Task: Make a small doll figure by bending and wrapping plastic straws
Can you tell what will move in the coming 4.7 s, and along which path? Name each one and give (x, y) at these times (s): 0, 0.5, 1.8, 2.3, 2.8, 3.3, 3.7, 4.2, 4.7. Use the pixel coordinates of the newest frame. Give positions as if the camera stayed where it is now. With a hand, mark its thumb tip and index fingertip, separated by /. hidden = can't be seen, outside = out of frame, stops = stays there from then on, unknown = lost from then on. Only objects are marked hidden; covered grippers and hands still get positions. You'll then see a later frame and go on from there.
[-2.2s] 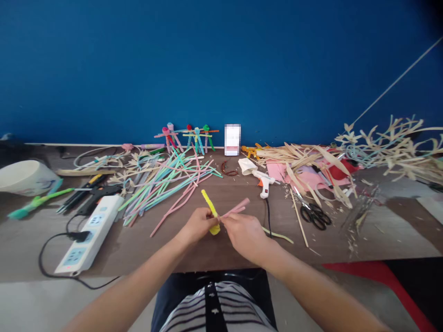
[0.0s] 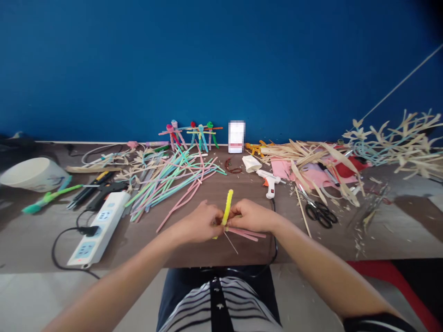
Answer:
yellow and pink straw doll: (225, 224) (219, 219) (223, 228) (227, 228) (224, 220) (218, 219) (217, 215) (216, 205) (220, 203)
long pale yellow-green straw: (273, 219) (296, 220) (272, 238) (275, 232) (279, 225) (285, 229) (276, 219) (243, 188) (243, 183)
left hand: (224, 229)/(223, 233) (223, 221)/(223, 226) (225, 239)/(229, 234) (230, 237)/(229, 236) (223, 226)/(221, 231) (226, 223)/(225, 226) (224, 218)/(225, 220) (223, 204)/(223, 205) (226, 201)/(227, 203)
right hand: (228, 224)/(228, 227) (237, 229)/(225, 223) (233, 225)/(236, 226) (235, 227)/(234, 230) (230, 225)/(229, 229) (240, 228)/(225, 224) (238, 223)/(225, 218) (245, 198)/(241, 194) (232, 207)/(229, 205)

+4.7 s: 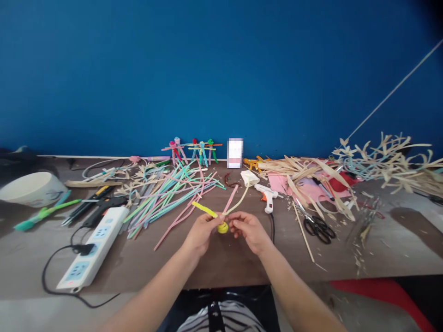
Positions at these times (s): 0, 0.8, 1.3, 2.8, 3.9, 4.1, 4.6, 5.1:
yellow and pink straw doll: (221, 219) (222, 223) (223, 215) (226, 227) (227, 225) (227, 229) (229, 232) (227, 228)
long pale yellow-green straw: (242, 198) (246, 198) (246, 194) (234, 197) (244, 203) (284, 234) (297, 258) (262, 270)
left hand: (226, 216)/(227, 218) (228, 221)/(228, 224) (228, 215)/(227, 216) (233, 230)/(232, 229) (235, 225)/(230, 229) (235, 229)/(231, 233) (235, 234)/(233, 236) (231, 228)/(231, 228)
right hand: (232, 222)/(229, 220) (228, 218)/(229, 224) (228, 212)/(229, 218) (232, 227)/(227, 226) (234, 223)/(230, 223) (234, 226)/(230, 227) (236, 230)/(232, 233) (233, 227)/(232, 229)

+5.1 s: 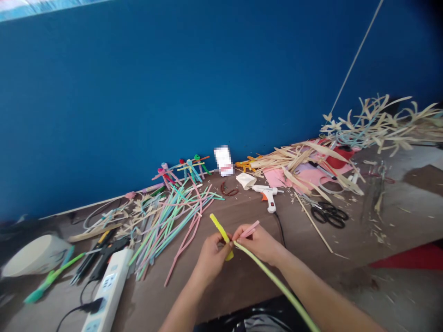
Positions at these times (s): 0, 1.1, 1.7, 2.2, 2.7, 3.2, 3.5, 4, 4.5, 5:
yellow and pink straw doll: (229, 243) (224, 237) (225, 237) (226, 244) (224, 251) (226, 244) (220, 239) (220, 240) (228, 249) (228, 246)
long pale yellow-green straw: (276, 280) (293, 264) (291, 241) (268, 218) (258, 215) (254, 227) (273, 280) (226, 205) (171, 226) (175, 230)
left hand: (234, 242)/(235, 242) (225, 236)/(227, 234) (228, 238)/(229, 238) (230, 243)/(230, 243) (229, 252)/(231, 253) (228, 250)/(228, 258) (225, 242)/(226, 248) (228, 238)/(229, 238) (229, 246)/(231, 243) (231, 243)/(229, 240)
right hand: (235, 241)/(235, 243) (234, 243)/(231, 235) (233, 235)/(232, 236) (232, 243)/(232, 243) (231, 250)/(235, 250) (235, 241)/(233, 247) (233, 243)/(228, 244) (234, 246)/(232, 240) (233, 241)/(235, 246) (234, 238)/(236, 243)

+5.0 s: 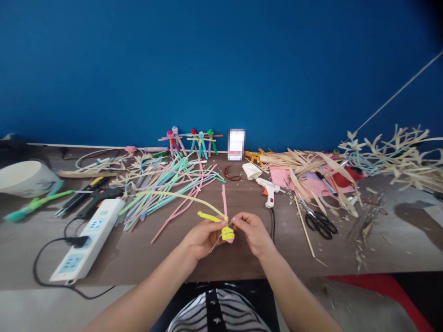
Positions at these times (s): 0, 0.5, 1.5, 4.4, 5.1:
long pale yellow-green straw: (176, 195) (176, 181) (294, 241) (236, 194) (230, 189)
right hand: (232, 219)/(233, 224) (246, 213)/(245, 204) (243, 217)/(242, 219) (231, 225)/(228, 212) (228, 222)/(224, 222)

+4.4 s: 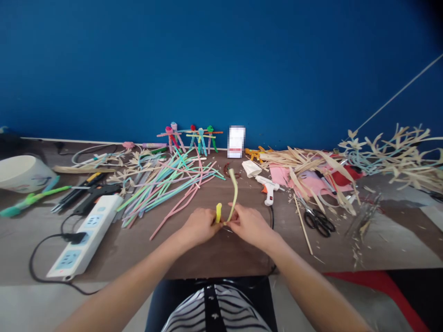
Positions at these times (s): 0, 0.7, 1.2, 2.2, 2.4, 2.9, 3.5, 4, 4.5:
yellow and pink straw doll: (219, 218) (219, 215) (212, 221) (214, 207) (215, 208) (214, 207) (211, 207) (209, 205) (206, 197)
long pale yellow-green straw: (235, 192) (230, 187) (199, 178) (237, 189) (243, 191) (208, 212) (197, 247) (201, 252) (214, 238)
right hand: (230, 223)/(227, 209) (228, 219)/(223, 219) (227, 222)/(222, 222) (224, 213)/(225, 213) (223, 214)/(224, 214) (222, 216)/(221, 217) (224, 216)/(217, 216) (224, 217)/(213, 217) (224, 212)/(236, 191)

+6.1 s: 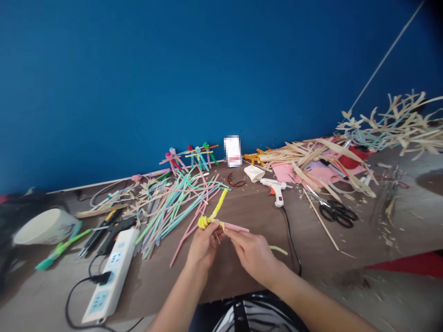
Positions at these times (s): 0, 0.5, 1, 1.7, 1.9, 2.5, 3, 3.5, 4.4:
yellow and pink straw doll: (214, 220) (219, 224) (213, 220) (219, 223) (223, 228) (219, 223) (213, 221) (220, 225) (222, 224)
long pale yellow-green straw: (276, 248) (234, 228) (269, 240) (232, 237) (231, 239) (232, 229) (224, 229) (245, 281) (245, 266)
left hand: (219, 220)/(216, 222) (224, 229)/(219, 228) (220, 220)/(217, 221) (224, 228)/(219, 227) (229, 234)/(225, 232) (226, 227)/(221, 227) (219, 220)/(215, 221) (226, 229)/(222, 230) (233, 234)/(233, 233)
right hand: (237, 241)/(222, 229) (237, 226)/(238, 231) (233, 244)/(224, 243) (233, 234)/(238, 238) (233, 234)/(236, 235) (235, 228)/(236, 232) (233, 243)/(222, 235) (233, 240)/(234, 242) (231, 237)/(238, 243)

